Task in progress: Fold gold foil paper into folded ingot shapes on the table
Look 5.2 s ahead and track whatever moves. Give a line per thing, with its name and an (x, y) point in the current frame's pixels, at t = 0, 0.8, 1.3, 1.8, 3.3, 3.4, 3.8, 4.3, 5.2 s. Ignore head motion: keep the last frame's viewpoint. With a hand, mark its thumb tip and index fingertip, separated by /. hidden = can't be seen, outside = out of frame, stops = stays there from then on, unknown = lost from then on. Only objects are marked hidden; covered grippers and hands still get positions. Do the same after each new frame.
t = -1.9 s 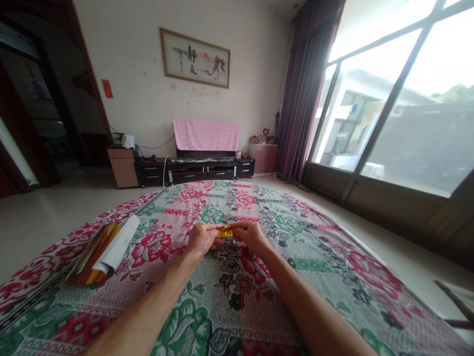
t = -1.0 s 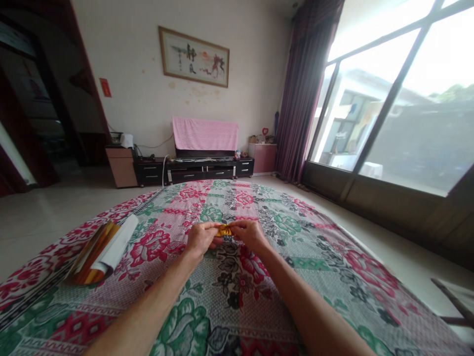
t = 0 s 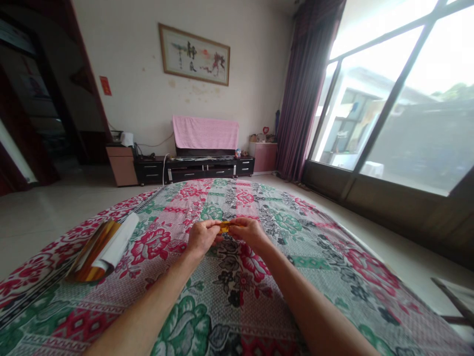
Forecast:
left hand: (219, 227)/(221, 221) (218, 228)/(221, 223) (219, 227)/(220, 222) (217, 227)/(220, 223) (217, 229)/(219, 224) (218, 230)/(219, 225) (218, 225)/(219, 224) (215, 222)/(216, 230) (209, 233)/(212, 223)

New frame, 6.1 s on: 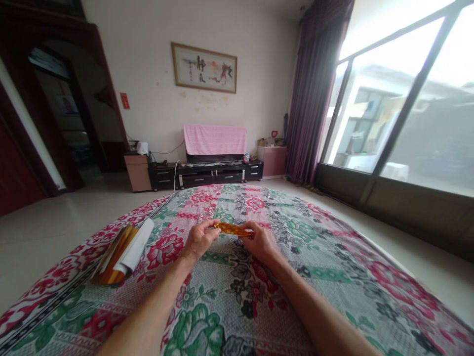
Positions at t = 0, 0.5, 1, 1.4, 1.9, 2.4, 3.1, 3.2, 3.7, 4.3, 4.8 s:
folded gold foil ingot: (231, 229) (230, 230) (233, 227) (232, 230) (231, 234) (233, 237) (237, 249) (237, 248) (242, 240) (241, 229) (236, 236)
left hand: (219, 230)/(220, 222) (222, 229)/(223, 224) (225, 225)/(220, 222) (222, 226)/(222, 231) (220, 229)/(220, 233) (224, 232)/(225, 234) (227, 228)/(226, 236) (230, 230)/(228, 238) (233, 243)/(237, 244) (231, 234)/(234, 234) (224, 232)/(230, 232)
right hand: (242, 236)/(239, 229) (242, 232)/(239, 229) (243, 231)/(240, 228) (242, 233)/(239, 229) (242, 237)/(238, 234) (244, 228)/(242, 233) (246, 227)/(245, 234) (246, 226)/(245, 234) (250, 222)/(246, 234) (241, 235)/(236, 233) (242, 229)/(235, 230)

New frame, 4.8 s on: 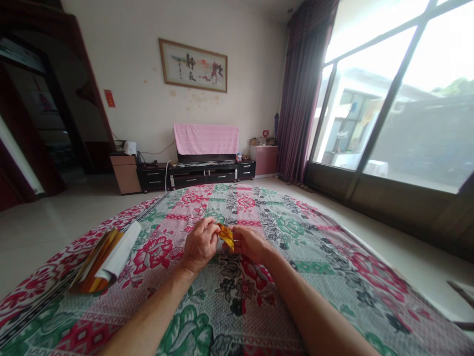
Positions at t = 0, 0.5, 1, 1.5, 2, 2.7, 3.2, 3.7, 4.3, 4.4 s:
folded gold foil ingot: (226, 235) (226, 228) (226, 225) (223, 225) (223, 226) (223, 227) (223, 226) (223, 229) stops
left hand: (213, 232)/(219, 232) (218, 232)/(220, 219) (225, 229)/(223, 226) (225, 229)/(225, 229) (224, 230)/(225, 228) (225, 230)/(225, 229) (224, 229)/(223, 227) stops
right hand: (232, 228)/(225, 230) (232, 229)/(231, 221) (228, 233)/(228, 224) (226, 233)/(227, 230) (224, 236)/(225, 230) (224, 235)/(224, 230) (226, 234)/(225, 229) (226, 234)/(227, 225) (224, 231)/(226, 230) (223, 232)/(225, 230)

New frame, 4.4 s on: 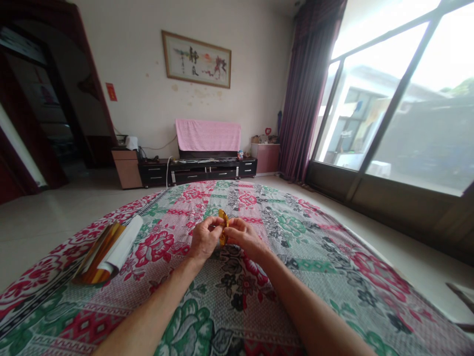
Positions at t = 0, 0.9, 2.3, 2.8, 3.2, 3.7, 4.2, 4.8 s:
right hand: (225, 228)/(227, 226) (228, 230)/(227, 225) (227, 231)/(225, 233) (228, 229)/(224, 231) (229, 228)/(225, 229) (231, 223)/(229, 224) (236, 224)/(234, 222) (232, 229)/(229, 224)

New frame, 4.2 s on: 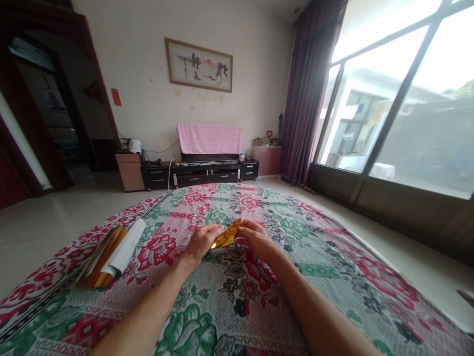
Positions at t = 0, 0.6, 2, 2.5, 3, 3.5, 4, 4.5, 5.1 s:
folded gold foil ingot: (227, 235) (227, 232) (233, 226) (229, 229) (227, 229) stops
left hand: (224, 229)/(227, 228) (228, 229)/(228, 230) (228, 229)/(227, 230) (221, 228)/(222, 226) (220, 226)/(217, 222) (219, 225)/(218, 224) (218, 227)/(220, 221) (219, 229)/(218, 223) (218, 228)/(215, 220)

